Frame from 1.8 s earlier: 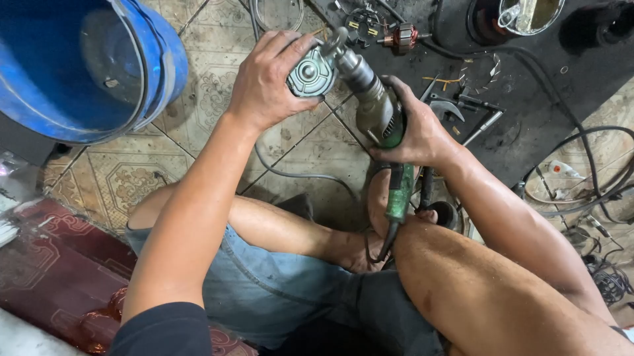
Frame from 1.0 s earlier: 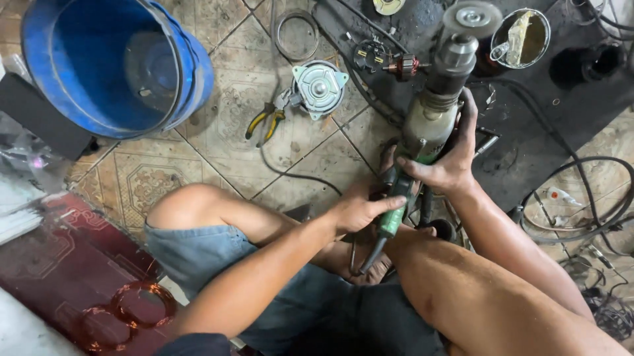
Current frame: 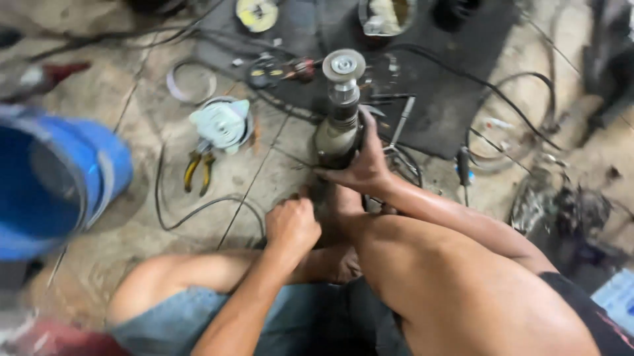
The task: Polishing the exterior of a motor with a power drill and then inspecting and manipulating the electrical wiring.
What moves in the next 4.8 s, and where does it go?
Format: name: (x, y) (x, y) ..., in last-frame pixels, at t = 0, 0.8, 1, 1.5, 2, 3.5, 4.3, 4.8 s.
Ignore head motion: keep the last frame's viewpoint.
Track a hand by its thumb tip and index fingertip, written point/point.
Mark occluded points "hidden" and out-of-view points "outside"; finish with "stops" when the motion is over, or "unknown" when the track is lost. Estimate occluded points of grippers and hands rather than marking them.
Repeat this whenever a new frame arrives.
green power drill with wire wheel: (338, 133) (413, 135) (414, 129) (408, 136) (411, 140) (412, 137) (397, 167) (397, 167)
small red solder spool: hidden hidden hidden hidden hidden outside outside (85, 232)
left hand: (308, 221)/(303, 214) (97, 199)/(59, 186) outside outside outside outside outside (227, 209)/(225, 229)
right hand: (313, 174)/(356, 101) (406, 116)/(441, 113) (408, 112)/(446, 114) (402, 118)/(441, 119) (402, 123)/(446, 119) (428, 103)/(451, 95) (291, 117)/(289, 81) (231, 184)/(240, 198)

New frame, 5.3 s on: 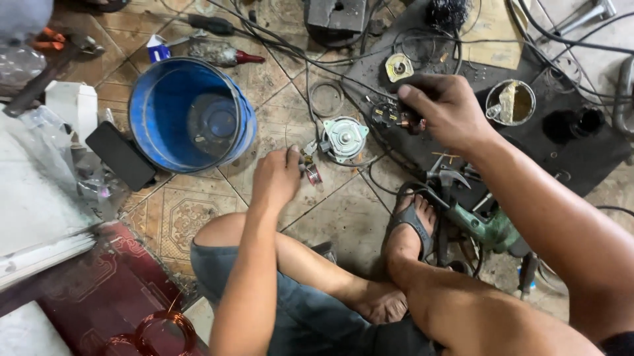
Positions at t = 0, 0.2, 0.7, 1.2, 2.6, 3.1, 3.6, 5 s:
round silver motor: (345, 137) (345, 137) (345, 137) (345, 137) (345, 137) (354, 142) (357, 146) (340, 131)
soldering iron with dark blue handle: hidden hidden hidden hidden hidden hidden (541, 156) (391, 155)
left hand: (296, 149)/(297, 173) (289, 151)/(300, 172) (292, 148)/(297, 166) (289, 146)/(295, 165) (318, 149)/(317, 150) (358, 167)/(345, 122) (366, 157)/(342, 129) (328, 134)/(324, 137)
right hand: (402, 93)/(398, 97) (365, 106)/(361, 103) (357, 138)/(353, 131) (309, 128)/(314, 123) (513, 61)/(531, 33) unknown

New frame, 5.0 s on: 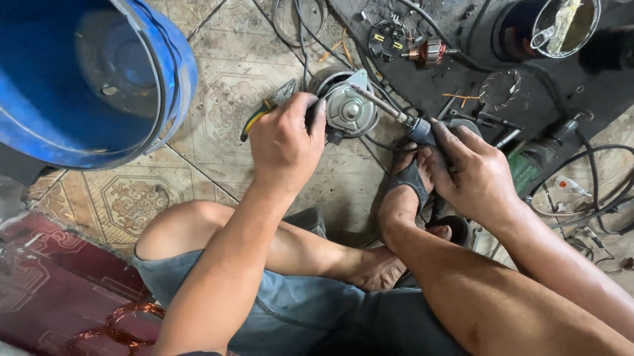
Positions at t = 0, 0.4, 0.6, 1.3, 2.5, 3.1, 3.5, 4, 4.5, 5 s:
left hand: (324, 102)/(317, 106) (323, 102)/(318, 106) (325, 101)/(318, 107) (324, 101)/(318, 108) (324, 97)/(319, 102) (315, 107)/(310, 106) (322, 105)/(318, 102) (322, 102)/(318, 101) (325, 100)/(321, 97) (311, 95)/(308, 93)
right hand: (431, 151)/(430, 125) (434, 148)/(434, 123) (435, 147)/(434, 123) (432, 149)/(434, 119) (432, 146)/(433, 116) stops

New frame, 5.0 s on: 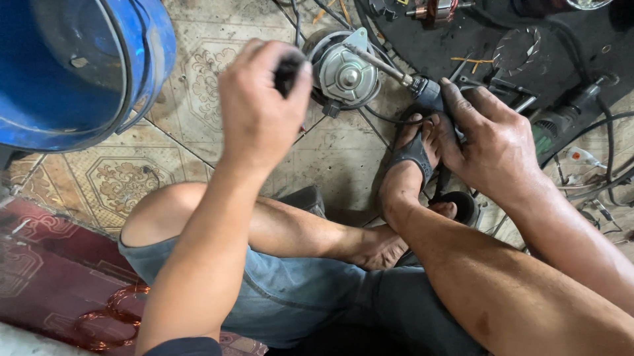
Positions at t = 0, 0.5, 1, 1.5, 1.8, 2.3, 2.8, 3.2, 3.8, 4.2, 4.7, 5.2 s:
yellow and green handled pliers: (247, 87) (247, 87) (247, 87) (247, 87) (247, 87) (247, 87) (275, 79) (266, 74) (291, 84) (295, 86) stops
piece of solder wire: (322, 50) (313, 47) (316, 46) (331, 54) (332, 55) (248, 79) (168, 102) stops
left hand: (307, 66)/(303, 63) (294, 70)/(294, 66) (296, 69)/(294, 66) (319, 72)/(317, 67) (323, 69)/(319, 66) (243, 52)/(242, 40) (265, 89)/(254, 72) (282, 91)/(252, 84) (291, 109)/(282, 52) (296, 107)/(295, 61) stops

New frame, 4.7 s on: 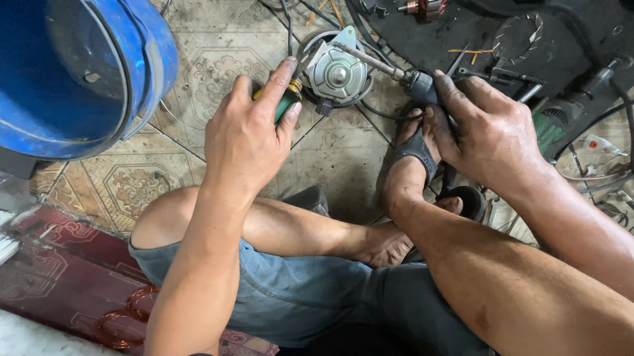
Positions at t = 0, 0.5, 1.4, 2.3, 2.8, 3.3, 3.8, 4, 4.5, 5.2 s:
yellow and green handled pliers: (291, 89) (293, 89) (259, 61) (196, 53) stops
piece of solder wire: (166, 108) (166, 108) (166, 108) (179, 98) (210, 86) (293, 56) (295, 55) (296, 54) (298, 54) (305, 53)
left hand: (294, 106)/(290, 61) (292, 107)/(292, 60) (262, 83)/(246, 39) (192, 108)/(171, 113) (239, 104)/(238, 95) (288, 75)/(283, 74) (298, 70)/(291, 67) (297, 70)/(293, 69) (300, 69)/(294, 69) (305, 67)/(297, 68)
right hand: (438, 109)/(440, 71) (437, 109)/(440, 72) (434, 109)/(438, 76) (443, 108)/(444, 74) (444, 109)/(445, 74) (436, 110)/(433, 76) (434, 109)/(429, 81) stops

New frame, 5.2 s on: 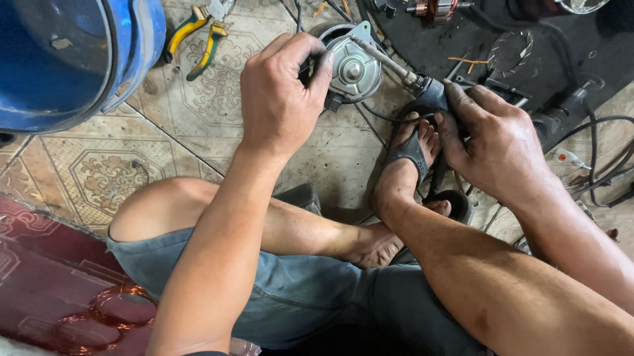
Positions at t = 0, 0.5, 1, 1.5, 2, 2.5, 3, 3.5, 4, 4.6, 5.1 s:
piece of solder wire: (338, 43) (337, 44) (339, 43) (338, 42) (282, 24) (229, 6) (229, 6) (229, 6) hidden hidden hidden
left hand: (331, 59)/(324, 58) (327, 59)/(322, 58) (331, 57)/(324, 57) (331, 56)/(324, 58) (268, 20)/(264, 20) (209, 72)/(165, 27) (210, 74)/(171, 58) (243, 104)/(187, 27) outside outside outside
right hand: (449, 118)/(448, 88) (449, 120)/(449, 88) (448, 120)/(450, 89) (445, 120)/(447, 89) (444, 121)/(445, 88) (443, 119)/(448, 86) (448, 116)/(455, 81) (445, 112)/(450, 77) (443, 111)/(447, 73) stops

